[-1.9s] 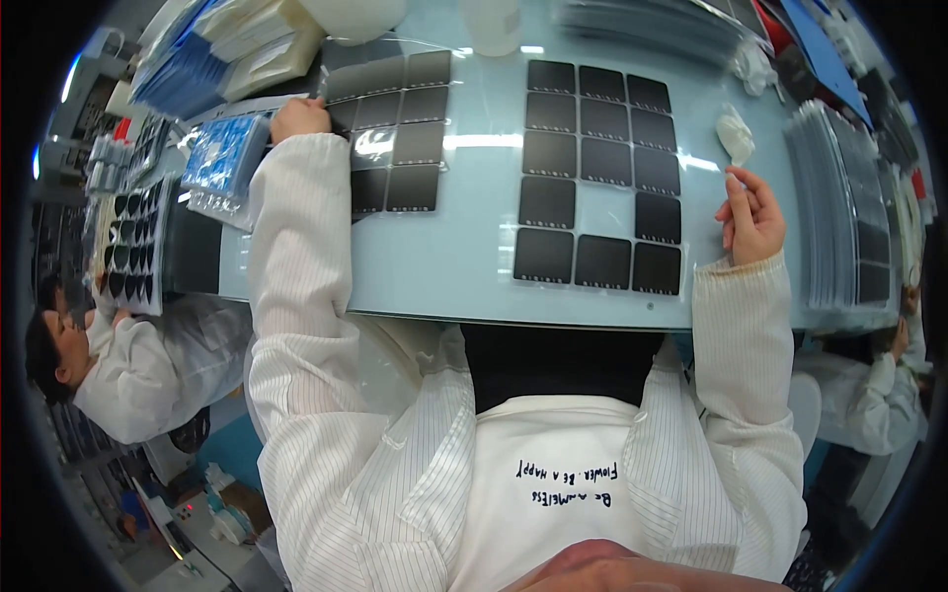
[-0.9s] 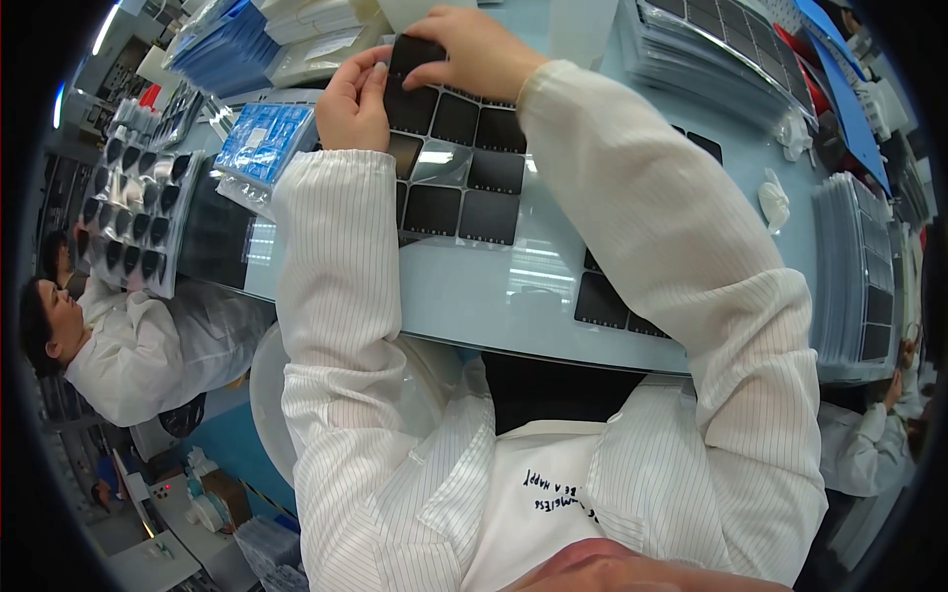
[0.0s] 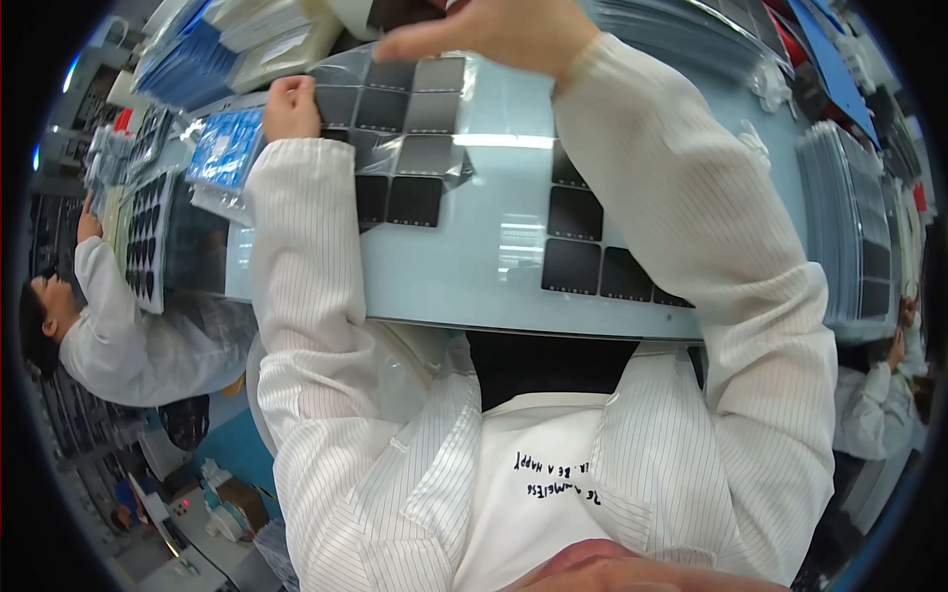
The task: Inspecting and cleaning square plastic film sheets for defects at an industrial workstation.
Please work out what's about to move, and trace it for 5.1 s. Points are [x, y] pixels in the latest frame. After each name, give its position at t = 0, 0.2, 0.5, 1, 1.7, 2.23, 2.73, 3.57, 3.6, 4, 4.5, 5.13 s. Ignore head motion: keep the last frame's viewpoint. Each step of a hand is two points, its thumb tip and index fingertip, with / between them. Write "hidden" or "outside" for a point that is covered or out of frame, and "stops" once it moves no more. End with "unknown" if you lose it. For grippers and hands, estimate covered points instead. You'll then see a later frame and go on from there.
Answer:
single dark film square: [403, 15] [573, 149] [641, 221] [622, 226] [617, 219] stops
crumpled white wiping cloth: [754, 144] [754, 144] [754, 144] [754, 144] [754, 144] [754, 144] [754, 144] [580, 238] [593, 215] [627, 233] [738, 180] [761, 173]
left hand: [307, 79]/[303, 83] [286, 92]/[284, 92] [271, 74]/[263, 78] [520, 87]/[513, 76] [540, 119]/[542, 78] [538, 110]/[528, 76] [536, 114]/[537, 76] [514, 115]/[532, 83] [518, 114]/[535, 82] [520, 115]/[536, 81] [506, 114]/[529, 77] [510, 134]/[539, 89]
right hand: [388, 29]/[386, 0] [568, 189]/[553, 109] [629, 250]/[635, 186] [613, 247]/[626, 213] [626, 237]/[618, 209] [624, 236]/[626, 226] [692, 187]/[693, 174] [584, 255]/[590, 223] [596, 238]/[604, 207] [633, 248]/[643, 218] [715, 189]/[726, 174] [737, 267]/[717, 243]

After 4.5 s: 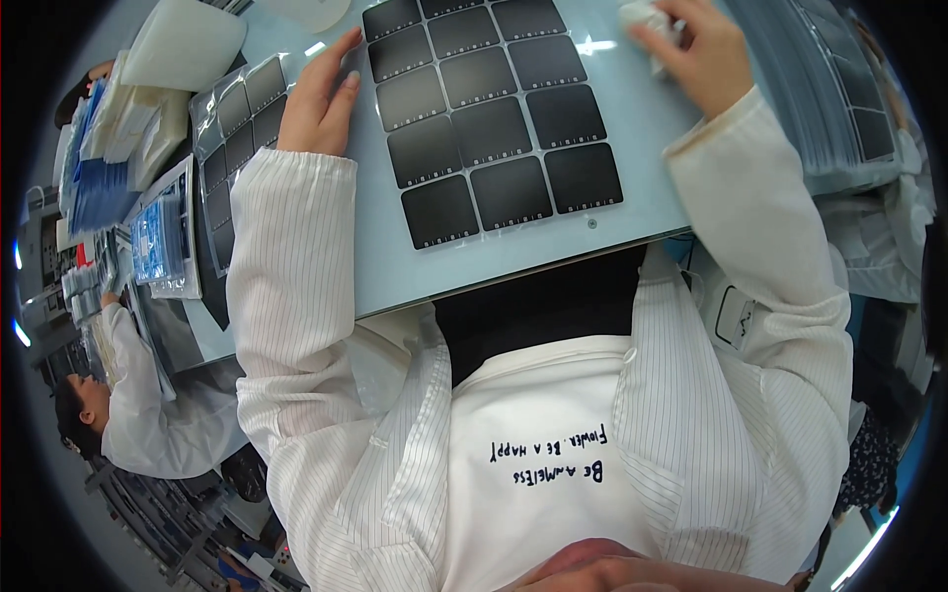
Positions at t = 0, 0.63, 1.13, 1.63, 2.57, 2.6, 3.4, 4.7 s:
single dark film square: [492, 130] [492, 130] [483, 136] [474, 135] [881, 108] [878, 109] hidden hidden
clear sheet of fifteen dark film squares: [477, 77] [477, 77] [473, 79] [470, 78] [866, 63] [860, 65] [833, 42] [833, 42]
crumpled white wiping cloth: [650, 28] [681, 9] stops
left hand: [352, 76]/[357, 29] [365, 94]/[369, 36] [372, 88]/[374, 35] [374, 85]/[377, 33] [356, 77]/[354, 41] [356, 77]/[356, 40] [360, 79]/[358, 45] [358, 49]/[389, 28]
right hand: [627, 50]/[636, 28] [682, 136]/[653, 113] [643, 129]/[632, 127] [615, 193]/[605, 136] [912, 186]/[916, 189] [908, 183]/[912, 186] unknown

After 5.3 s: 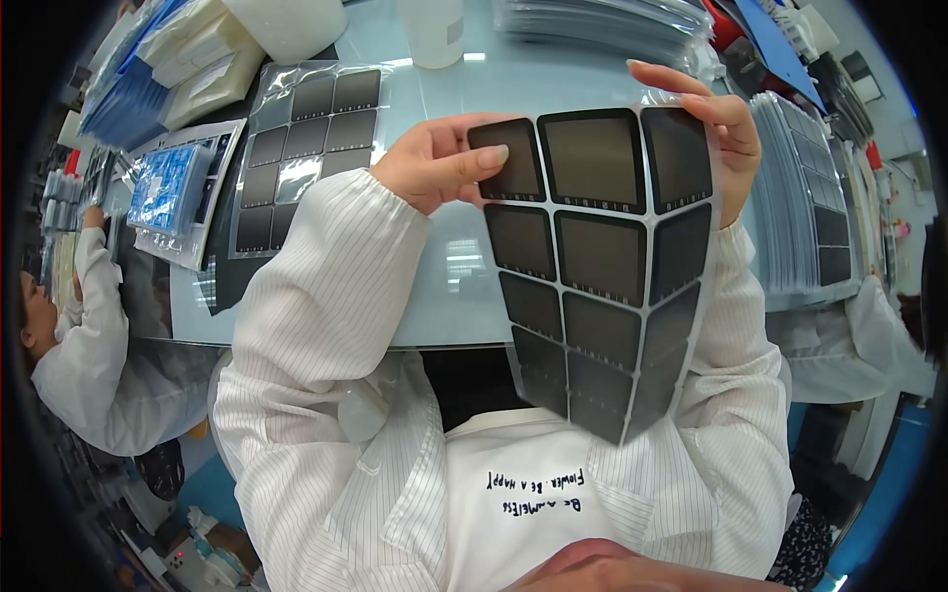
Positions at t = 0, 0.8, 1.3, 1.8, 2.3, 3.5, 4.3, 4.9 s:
clear sheet of fifteen dark film squares: [600, 333] [559, 254] [568, 254] [557, 268] [564, 254] [577, 230] [574, 226] [569, 226]
left hand: [503, 161]/[518, 130] [482, 132]/[482, 127] [443, 103]/[457, 114] unknown
right hand: [695, 112]/[687, 102] [660, 189]/[663, 206] [663, 184]/[666, 202] [661, 187]/[663, 203] [662, 191]/[664, 207] [683, 157]/[668, 160] [685, 155]/[671, 153] [685, 155]/[672, 149]

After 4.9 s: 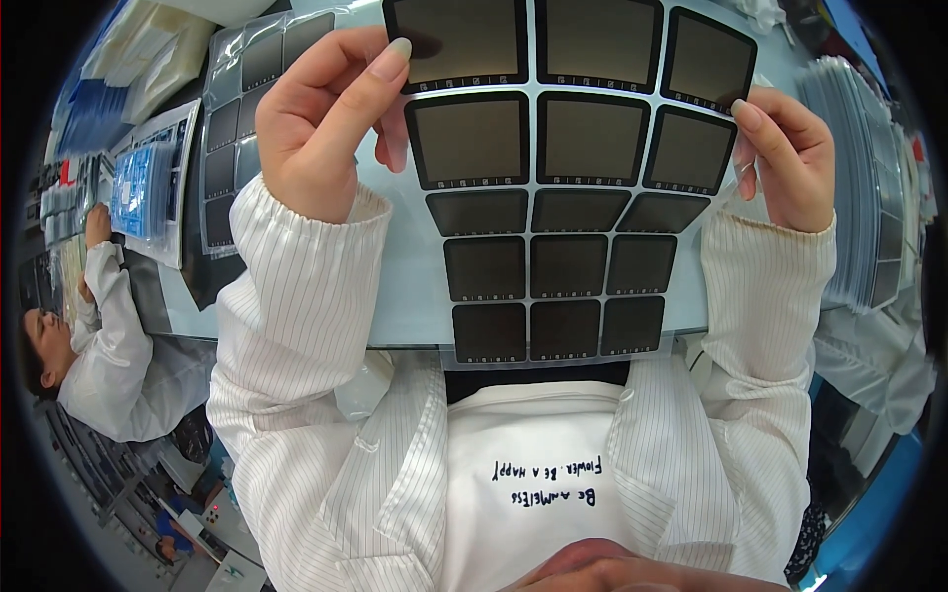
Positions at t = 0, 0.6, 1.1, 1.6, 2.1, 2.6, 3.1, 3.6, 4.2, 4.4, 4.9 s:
clear sheet of fifteen dark film squares: [578, 210] [576, 210] [617, 151] [617, 154] [609, 155] [600, 154] [607, 154] [607, 154] [639, 123] [646, 110] [636, 104]
left hand: [394, 58]/[411, 49] [386, 56]/[404, 48] [412, 71]/[446, 48] [443, 96]/[466, 72] [436, 96]/[457, 72] unknown
right hand: [749, 118]/[729, 105] [755, 119]/[732, 106] [808, 106]/[792, 68] [809, 105]/[790, 68] [802, 104]/[780, 64] [797, 85]/[772, 73] [796, 83]/[772, 71] [796, 88]/[771, 59] [800, 73]/[780, 64] [815, 74]/[794, 64] [811, 73]/[791, 62]

